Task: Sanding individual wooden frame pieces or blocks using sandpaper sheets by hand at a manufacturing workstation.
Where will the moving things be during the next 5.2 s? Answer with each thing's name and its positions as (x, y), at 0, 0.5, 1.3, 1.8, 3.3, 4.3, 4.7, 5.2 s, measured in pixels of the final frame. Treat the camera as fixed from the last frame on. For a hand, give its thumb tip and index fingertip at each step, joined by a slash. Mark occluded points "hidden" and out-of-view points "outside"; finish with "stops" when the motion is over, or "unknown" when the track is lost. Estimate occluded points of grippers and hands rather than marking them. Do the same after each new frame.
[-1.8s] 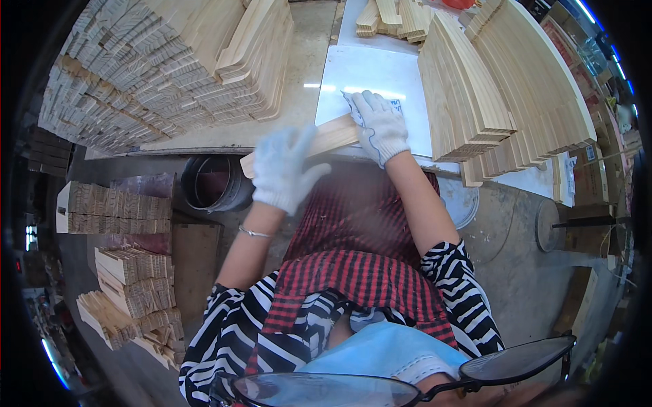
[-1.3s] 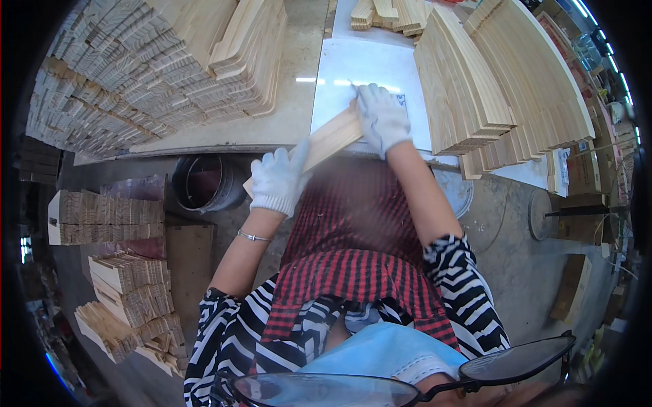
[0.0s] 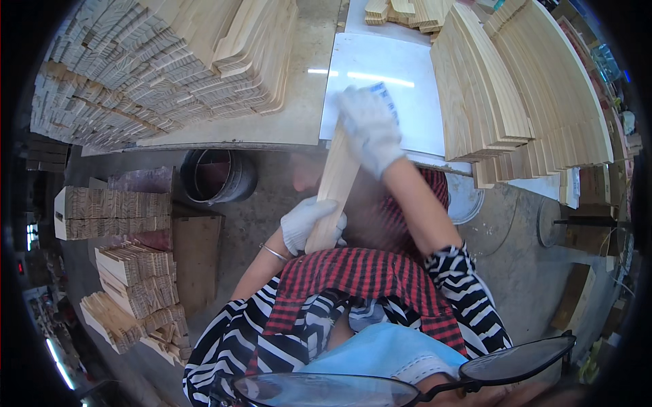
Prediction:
dark red sandpaper sheet with blue-printed back: (373, 98) (348, 99) (378, 89) (391, 114) hidden (390, 94) (374, 82) (367, 103)
notched pale wooden slat: (337, 178) (331, 182) (342, 171) (312, 56) (236, 19) stops
notched pale wooden slat: (494, 69) (494, 69) (494, 69) (494, 69) (499, 80) (511, 63) (340, 163) (337, 178)
left hand: (333, 202)/(343, 208) (329, 202)/(341, 204) (336, 196)/(348, 196) (300, 108)/(285, 77) (503, 60)/(471, 18) (472, 59)/outside (346, 195)/(317, 149) (344, 198)/(319, 154)
right hand: (349, 121)/(338, 100) (328, 127)/(311, 112) (358, 107)/(350, 91) (387, 123)/(388, 100) (372, 127)/(370, 104) (390, 108)/(389, 97) (381, 97)/(376, 81) (348, 134)/(339, 118)

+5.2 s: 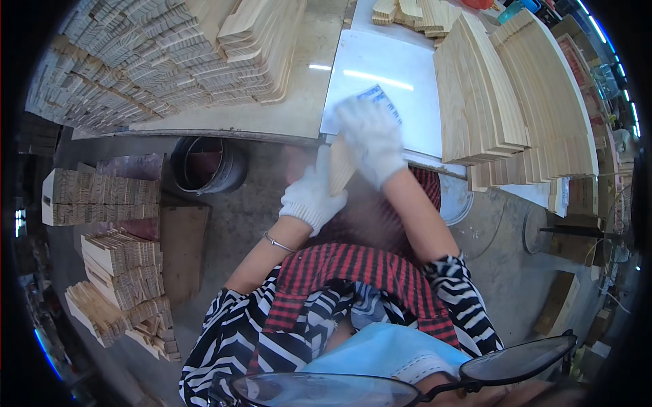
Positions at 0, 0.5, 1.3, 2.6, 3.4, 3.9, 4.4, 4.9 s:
dark red sandpaper sheet with blue-printed back: (371, 101) (368, 116) (361, 103) (398, 102) (347, 102) (415, 80) (372, 86) (406, 123)
notched pale wooden slat: (336, 173) (331, 174) (318, 186) (336, 167) (332, 184) (328, 172) (338, 181) (340, 182)
left hand: (341, 193)/(318, 147) (336, 188)/(317, 146) (299, 169)/(337, 174) (336, 156)/(331, 158) (332, 191)/(332, 182) (322, 158)/(353, 163) (327, 174)/(358, 180) (344, 177)/(352, 163)
right hand: (349, 129)/(342, 113) (351, 153)/(338, 140) (352, 138)/(337, 115) (380, 123)/(379, 109) (335, 135)/(326, 118) (407, 94)/(406, 79) (370, 104)/(369, 83) (400, 135)/(402, 119)

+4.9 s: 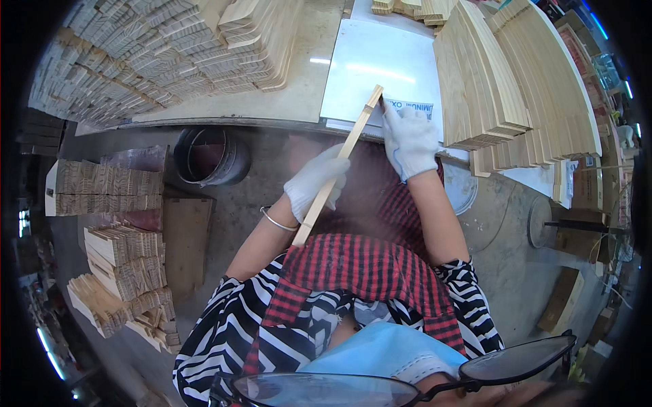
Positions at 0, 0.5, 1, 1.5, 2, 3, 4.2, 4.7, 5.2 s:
dark red sandpaper sheet with blue-printed back: (405, 108) (408, 140) (382, 127) (335, 173) (410, 123) (417, 159) (389, 160) (392, 163) (412, 156)
notched pale wooden slat: (339, 163) (345, 164) (319, 159) (327, 98) (347, 65) (353, 69) outside outside outside
notched pale wooden slat: (573, 71) (573, 71) (573, 71) (573, 71) (573, 71) (573, 71) (573, 71) (579, 88) (547, 23)
left hand: (344, 160)/(353, 148) (355, 166)/(350, 139) (310, 136)/(348, 145) (318, 80)/(351, 93) (354, 64)/(340, 51) (349, 62)/(326, 53) outside (545, 41)/(581, 59) (517, 31)/outside
right hand: (400, 120)/(402, 104) (393, 148)/(388, 118) (373, 141)/(366, 112) (330, 195)/(311, 156) (399, 140)/(408, 126) (410, 171)/(407, 159) (383, 175)/(381, 166) (388, 175)/(385, 164) (410, 166)/(406, 148)

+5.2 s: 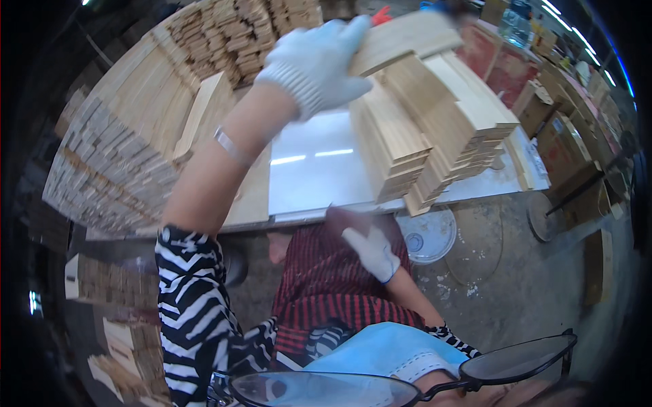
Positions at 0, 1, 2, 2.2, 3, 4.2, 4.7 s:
dark red sandpaper sheet with blue-printed back: (348, 223) (304, 195) (316, 190) (319, 204) (292, 207) (286, 253) (345, 211)
notched pale wooden slat: (382, 49) (297, 248) (290, 260) (292, 262) (283, 262) (250, 208) (254, 196)
left hand: (363, 78)/(364, 21) (308, 245)/(287, 240) (299, 236)/(290, 237) (303, 236)/(290, 237) (271, 244)/(300, 245) (232, 191)/(260, 168) (290, 213)/(250, 172)
right hand: (347, 232)/(343, 217) (302, 218)/(288, 202) (320, 204)/(317, 190) (309, 225)/(293, 204) (296, 219)/(287, 196) (288, 279)/(263, 261) (339, 221)/(340, 215)

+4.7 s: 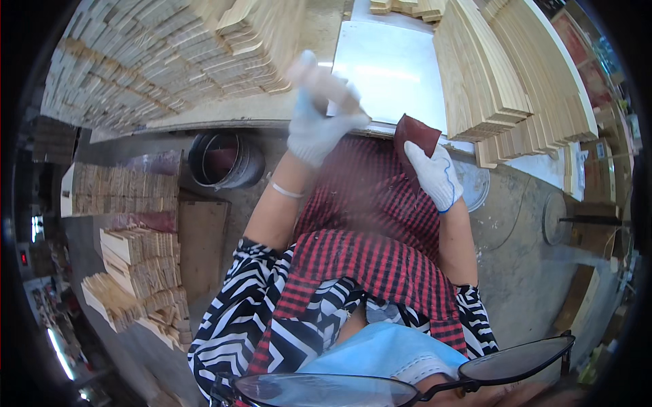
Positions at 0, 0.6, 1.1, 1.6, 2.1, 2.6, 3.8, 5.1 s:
dark red sandpaper sheet with blue-printed back: (417, 135) (389, 128) (410, 102) (383, 113) (382, 98) (381, 94) (385, 79) (362, 110)
notched pale wooden slat: (326, 88) (300, 94) (303, 81) (300, 95) (303, 119) (311, 131) (341, 153) (343, 178)
left hand: (365, 119)/(327, 58) (336, 112)/(331, 92) (316, 79)/(305, 69) (310, 92)/(300, 83) (296, 118)/(304, 109) (312, 153)/(309, 119) (328, 161)/(347, 169) (327, 174)/(352, 187)
right hand: (409, 144)/(408, 138) (377, 136)/(372, 136) (398, 114)/(405, 96) (377, 139)/(377, 114) (366, 104)/(365, 81) (361, 108)/(361, 89) (368, 92)/(365, 71) (353, 139)/(339, 121)

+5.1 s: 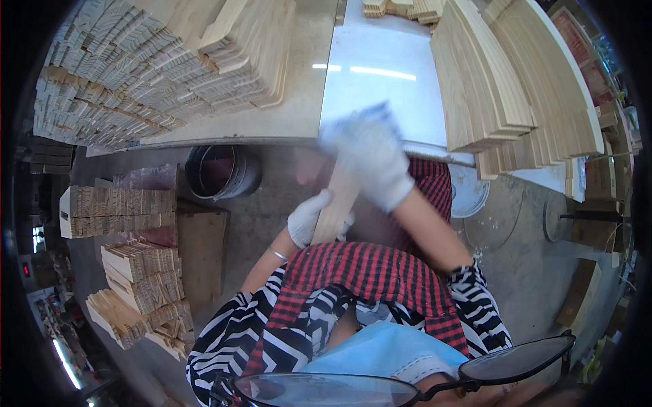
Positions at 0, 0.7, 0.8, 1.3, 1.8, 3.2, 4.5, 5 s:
dark red sandpaper sheet with blue-printed back: (359, 122) (377, 139) (383, 148) (374, 148) (374, 153) (277, 48) (269, 58) (312, 63)
notched pale wooden slat: (340, 191) (325, 133) (312, 70) outside outside outside stops
left hand: (324, 188)/(350, 200) (319, 156)/(326, 142) (307, 122)/(294, 86) outside outside outside outside outside
right hand: (350, 152)/(334, 135) (375, 164)/(370, 145) (388, 160)/(385, 141) (380, 171)/(378, 155) (379, 172)/(375, 156) (290, 23)/(278, 29) (273, 25)/(262, 31) (325, 37)/(314, 38)

